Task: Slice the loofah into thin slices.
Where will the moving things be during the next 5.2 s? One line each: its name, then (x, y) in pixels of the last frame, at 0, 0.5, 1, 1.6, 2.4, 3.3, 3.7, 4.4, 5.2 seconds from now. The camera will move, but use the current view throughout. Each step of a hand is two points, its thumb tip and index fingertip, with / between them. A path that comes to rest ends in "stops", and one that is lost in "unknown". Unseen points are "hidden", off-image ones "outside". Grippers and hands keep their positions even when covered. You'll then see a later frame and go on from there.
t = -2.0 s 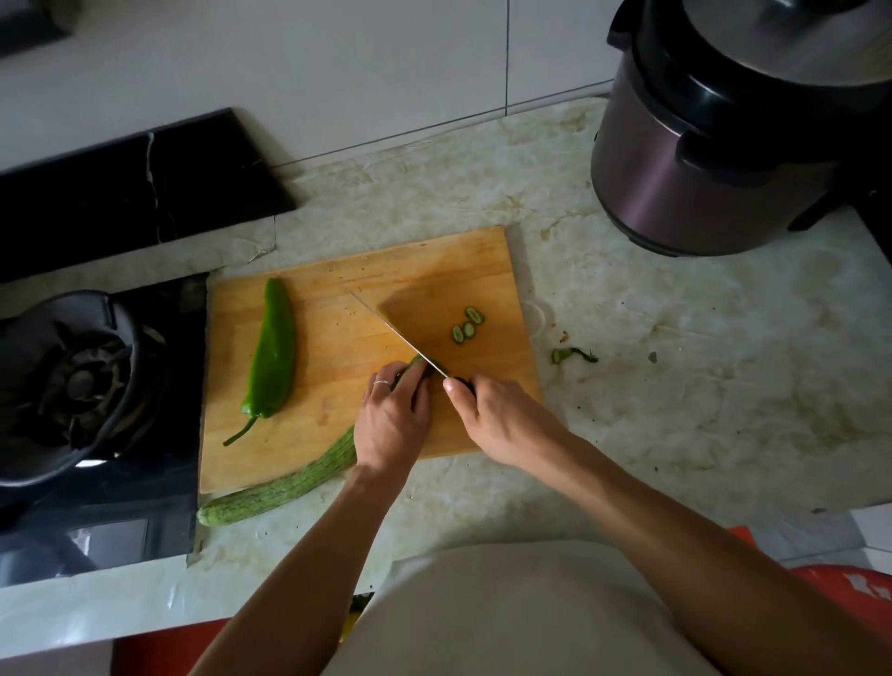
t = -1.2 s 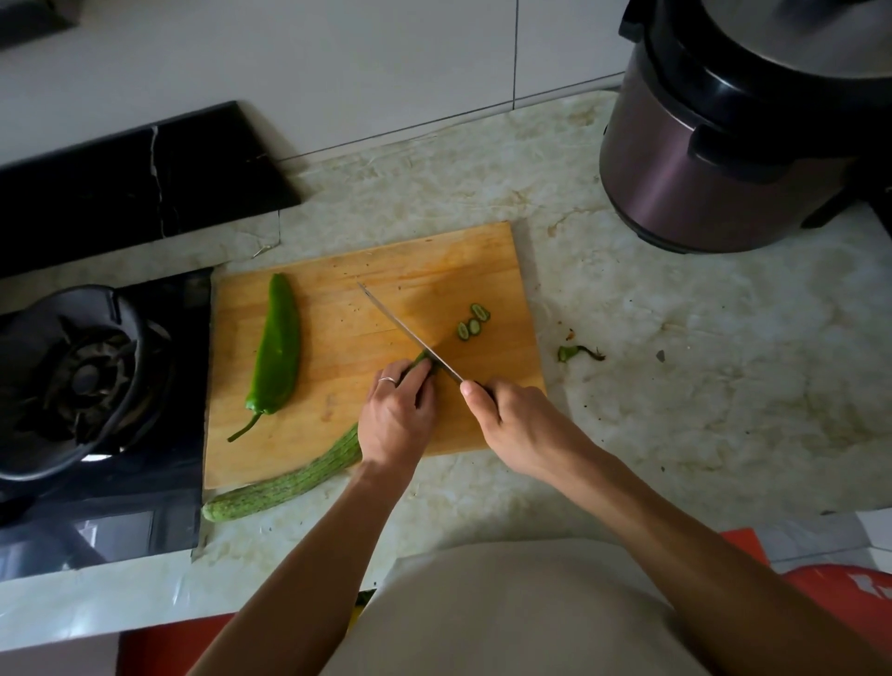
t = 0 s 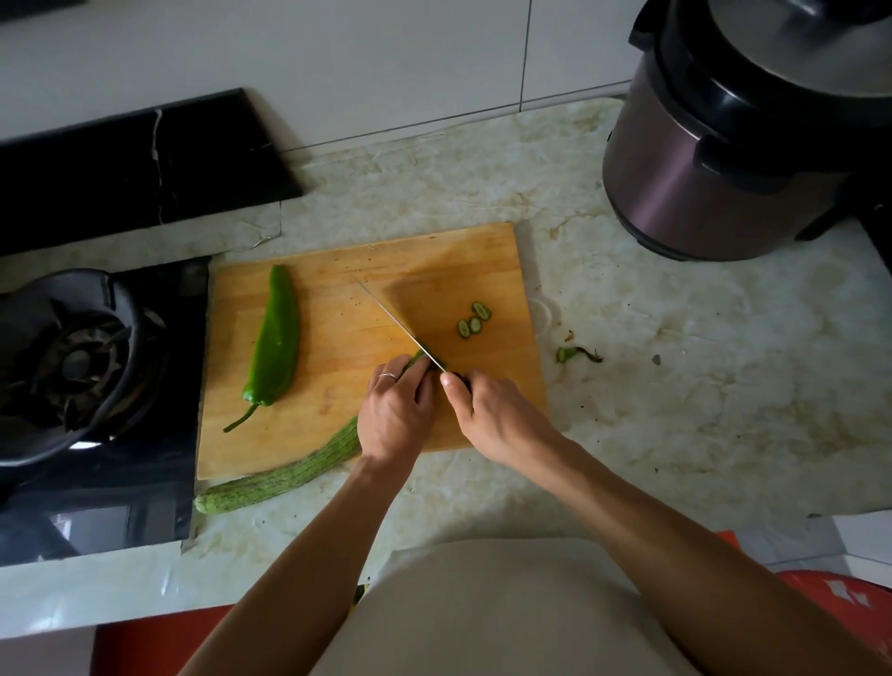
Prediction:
kitchen knife with black handle: (413, 339) (427, 322) (421, 339) (406, 330) (427, 321) (410, 343) (413, 348) (403, 340) (413, 343)
right hand: (444, 372)/(463, 402) (467, 361)/(482, 396) (460, 379)/(481, 422) (438, 366)/(452, 395) (466, 358)/(480, 398) (445, 378)/(465, 413) (451, 388)/(473, 420) (434, 375)/(454, 405) (455, 383)/(477, 424)

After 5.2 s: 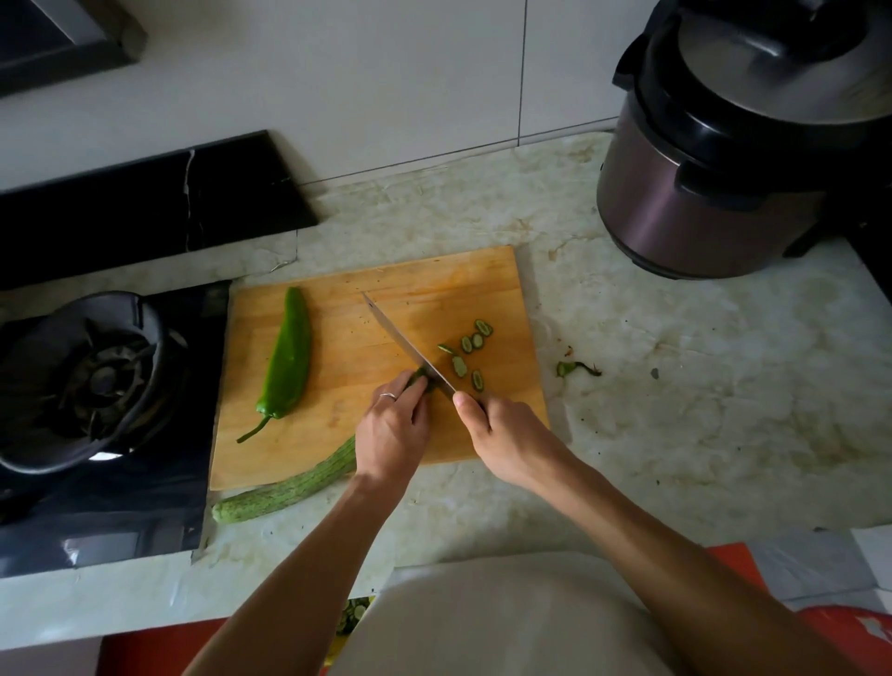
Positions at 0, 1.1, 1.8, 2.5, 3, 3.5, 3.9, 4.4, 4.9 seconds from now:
kitchen knife with black handle: (417, 354) (417, 363) (403, 348) (413, 356) (408, 364) (399, 356) (405, 353) (410, 364) (423, 343)
right hand: (456, 392)/(478, 432) (452, 404)/(474, 437) (436, 382)/(454, 411) (452, 395)/(463, 427) (445, 401)/(466, 430) (434, 390)/(451, 413) (437, 387)/(453, 413) (443, 398)/(462, 423) (458, 383)/(471, 417)

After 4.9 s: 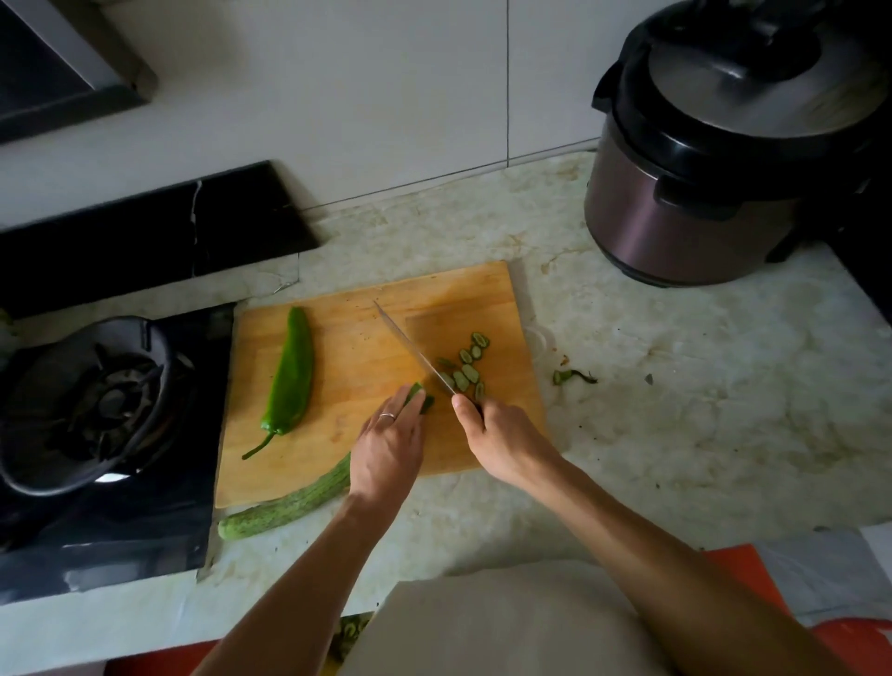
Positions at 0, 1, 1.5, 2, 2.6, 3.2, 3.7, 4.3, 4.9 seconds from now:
kitchen knife with black handle: (421, 355) (406, 376) (404, 379) (405, 376) (407, 377) (410, 356) (410, 373) stops
right hand: (455, 392)/(469, 426) (445, 414)/(467, 446) (443, 419)/(469, 441) (440, 415)/(463, 440) (443, 423)/(466, 442) (442, 390)/(454, 425) (449, 413)/(469, 447) (441, 419)/(465, 438) (442, 416)/(463, 439)

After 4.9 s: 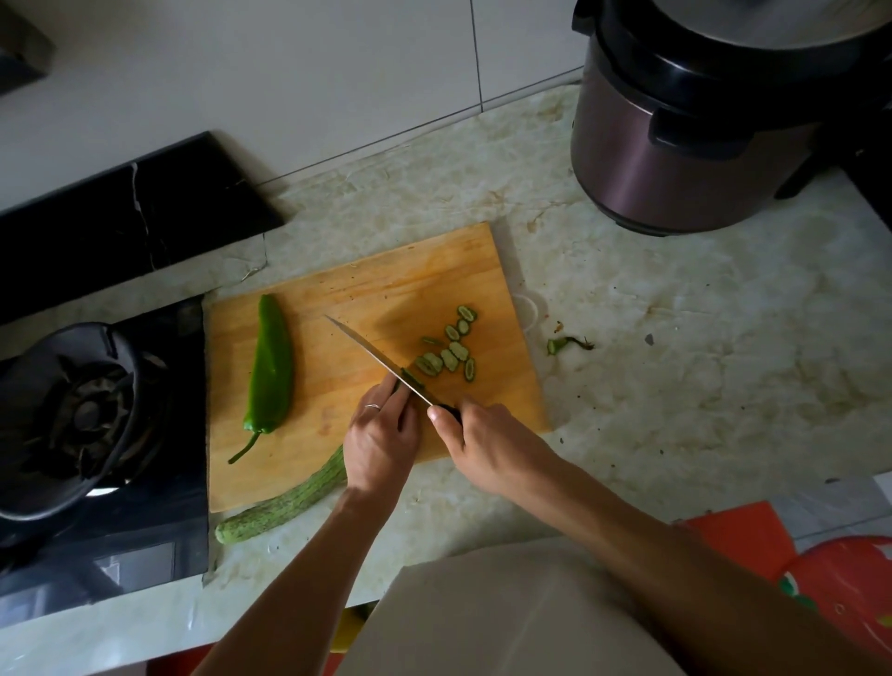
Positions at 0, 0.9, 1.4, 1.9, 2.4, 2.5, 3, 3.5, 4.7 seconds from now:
kitchen knife with black handle: (387, 365) (390, 339) (385, 365) (387, 373) (396, 379) (394, 378) (394, 373) (404, 380) (372, 364)
left hand: (407, 403)/(414, 389) (407, 403)/(407, 382) (407, 406)/(408, 386) (406, 407)/(413, 396) (405, 404)/(413, 391) (405, 404)/(412, 395) (406, 401)/(412, 383) (404, 402)/(413, 382) (402, 409)/(408, 411)
right hand: (429, 406)/(455, 427) (426, 373)/(444, 402) (428, 398)/(450, 419) (430, 412)/(462, 432) (439, 419)/(474, 440) (438, 421)/(470, 439) (435, 411)/(465, 435) (446, 424)/(469, 439) (415, 395)/(440, 417)

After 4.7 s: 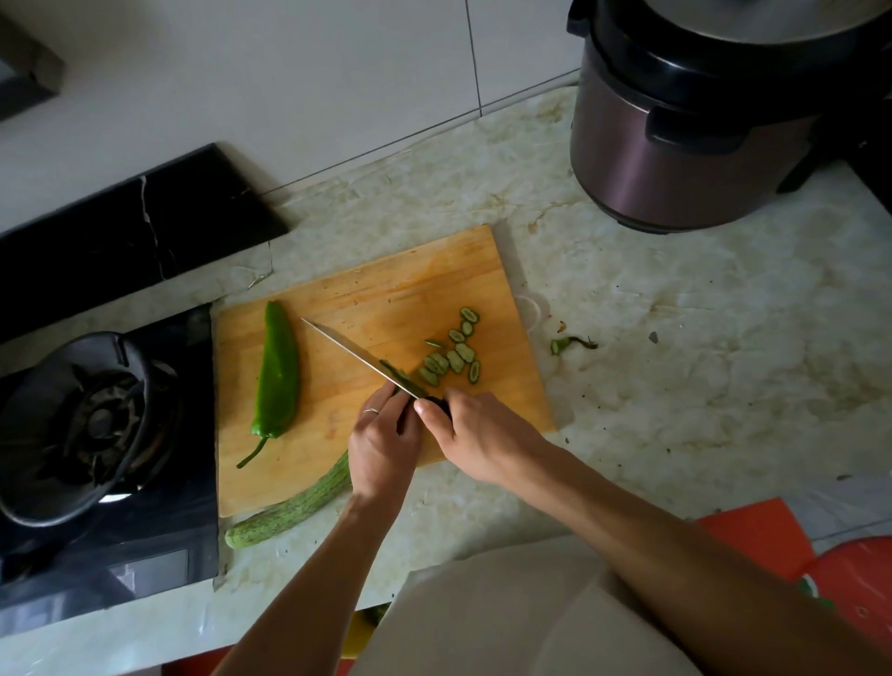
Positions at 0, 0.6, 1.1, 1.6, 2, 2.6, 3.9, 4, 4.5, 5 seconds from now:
kitchen knife with black handle: (375, 367) (375, 358) (370, 364) (371, 360) (373, 354) (376, 360) (436, 390) (433, 382) (406, 348) (385, 383)
long green loofah: (332, 485) (330, 483) (329, 483) (327, 483) (329, 482) (329, 483) (353, 471) (353, 471) (319, 498) (323, 494)
left hand: (407, 412)/(413, 413) (408, 401)/(417, 403) (405, 402)/(410, 412) (408, 403)/(416, 402) (408, 400)/(415, 397) (409, 401)/(416, 394) (430, 362)/(440, 348) (403, 353)/(417, 342) (407, 420)/(400, 388) (406, 417)/(404, 392)
right hand: (418, 397)/(444, 418) (414, 391)/(441, 417) (410, 395)/(436, 416) (412, 393)/(437, 415) (410, 384)/(436, 415) (415, 394)/(438, 418) (453, 418)/(483, 382) (456, 411)/(487, 378) (450, 378)/(477, 426) (433, 412)/(468, 443)

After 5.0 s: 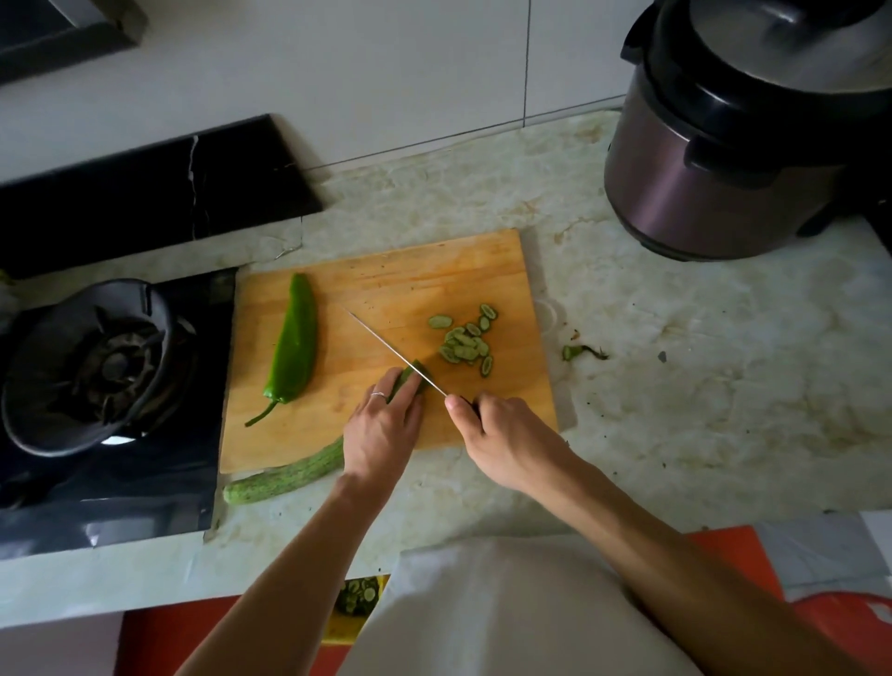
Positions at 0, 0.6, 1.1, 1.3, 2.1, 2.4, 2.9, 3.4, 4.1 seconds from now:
kitchen knife with black handle: (406, 360) (401, 356) (403, 351) (402, 353) (402, 350) (399, 351) (419, 338) (409, 362) (404, 356)
right hand: (448, 394)/(476, 429) (443, 388)/(470, 422) (444, 383)/(467, 421) (443, 383)/(470, 417) (439, 382)/(462, 413) (438, 384)/(460, 411) (456, 371)/(480, 409) (450, 391)/(474, 423) (443, 385)/(467, 416)

